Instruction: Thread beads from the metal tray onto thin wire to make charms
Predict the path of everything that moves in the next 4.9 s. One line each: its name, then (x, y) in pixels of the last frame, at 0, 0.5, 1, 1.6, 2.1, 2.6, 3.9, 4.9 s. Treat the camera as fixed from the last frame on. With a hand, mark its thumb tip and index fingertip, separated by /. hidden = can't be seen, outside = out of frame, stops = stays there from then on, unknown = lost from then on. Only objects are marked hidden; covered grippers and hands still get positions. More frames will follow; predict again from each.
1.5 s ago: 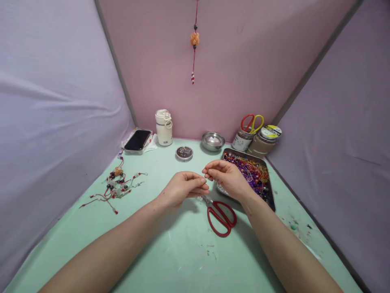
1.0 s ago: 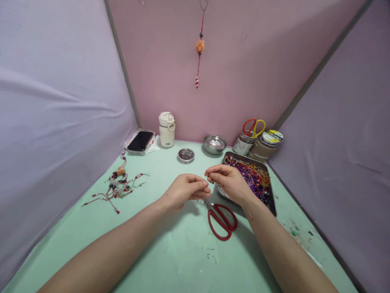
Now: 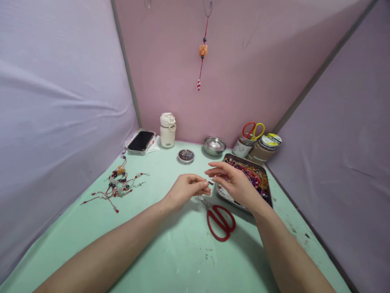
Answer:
thin wire with clear beads: (200, 199) (204, 195) (203, 190) (202, 191) (202, 193) stops
small clear bead: hidden hidden hidden hidden (216, 172) (212, 173) (209, 172) (206, 175)
right hand: (216, 177)/(209, 165) (241, 184)/(237, 187) (238, 187)/(234, 190) (234, 187)/(231, 188) (218, 171)/(217, 170) (215, 172)/(216, 170) (212, 172)/(211, 171) (207, 175)/(206, 174)

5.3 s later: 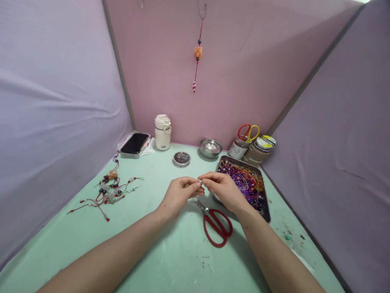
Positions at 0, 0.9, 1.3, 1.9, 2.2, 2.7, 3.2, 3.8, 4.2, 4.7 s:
thin wire with clear beads: (196, 199) (199, 198) (198, 197) (204, 196) (207, 196) (207, 194) (206, 194) (201, 191) (200, 192) (198, 189)
left hand: (204, 182)/(203, 185) (206, 187)/(209, 188) (205, 185)/(207, 188) (203, 187)/(210, 190) (210, 197)/(211, 192) (210, 196)/(211, 193) (209, 194)/(209, 193) (197, 190)/(202, 188) (198, 191)/(203, 187) (197, 189)/(201, 184)
right hand: (202, 180)/(199, 179) (204, 179)/(203, 185) (202, 181)/(198, 182) (211, 171)/(211, 174) (211, 170)/(211, 173) (211, 170)/(211, 174) (210, 171)/(210, 175) (202, 185)/(201, 188) stops

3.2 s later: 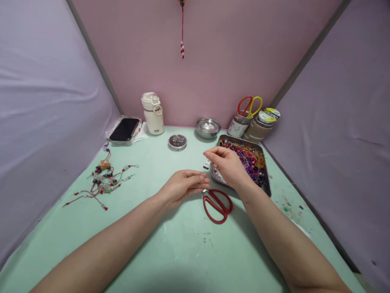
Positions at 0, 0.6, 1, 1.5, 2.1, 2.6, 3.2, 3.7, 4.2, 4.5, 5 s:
thin wire with clear beads: (204, 177) (197, 174) stops
left hand: (206, 176)/(207, 175) (194, 172)/(199, 170) (195, 174)/(200, 169) (194, 172)/(198, 166) (193, 171)/(197, 166) (194, 172)/(198, 167) (193, 171)/(197, 166) (194, 171)/(198, 166) (197, 173)/(201, 168) (197, 173)/(202, 169) (195, 171)/(200, 168)
right hand: (207, 153)/(206, 156) (198, 167)/(197, 171) (198, 168)/(195, 171) (201, 167)/(197, 169) (202, 166)/(201, 170) (201, 167)/(200, 171) (201, 167)/(201, 171) (202, 167)/(201, 171) (201, 170)/(199, 172) (200, 170)/(198, 169) (202, 170)/(199, 168)

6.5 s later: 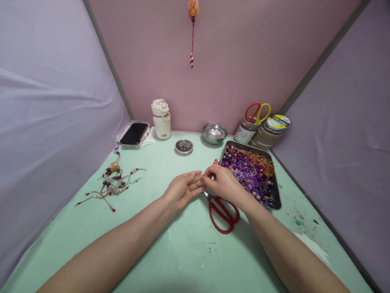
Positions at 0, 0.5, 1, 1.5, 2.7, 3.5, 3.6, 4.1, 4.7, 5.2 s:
thin wire with clear beads: (199, 183) (200, 185) (204, 187) (205, 179) (200, 169) stops
left hand: (195, 174)/(201, 173) (195, 173)/(200, 171) (202, 175)/(208, 176) (201, 174)/(203, 167) (198, 168)/(197, 159) (198, 169)/(202, 162) stops
right hand: (206, 177)/(205, 181) (205, 178)/(207, 184) (203, 170)/(200, 171) (210, 161)/(208, 164) (210, 166)/(205, 169) (210, 168)/(205, 170) (209, 168)/(204, 170) (210, 168)/(210, 173) stops

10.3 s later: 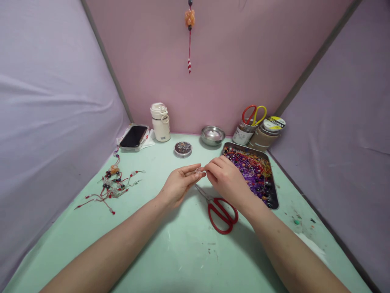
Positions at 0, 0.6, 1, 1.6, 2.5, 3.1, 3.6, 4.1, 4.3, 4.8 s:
thin wire with clear beads: (199, 172) (198, 172) (199, 174) (198, 174) (197, 171) (194, 174) (189, 171) (193, 170) (198, 163) (199, 173)
left hand: (203, 173)/(203, 164) (203, 173)/(202, 164) (205, 176)/(205, 166) (203, 177)/(201, 164) (198, 172)/(196, 167) (192, 170)/(190, 172) (187, 167)/(184, 167) (188, 161)/(183, 166) (183, 158)/(181, 162) (193, 169)/(195, 169)
right hand: (207, 170)/(205, 173) (204, 172)/(203, 175) (203, 175)/(203, 178) (202, 176)/(200, 178) (201, 172)/(200, 174) (199, 174)/(197, 174) (201, 175)/(201, 173) (209, 170)/(208, 174) (216, 165)/(214, 170) (208, 162)/(211, 168)

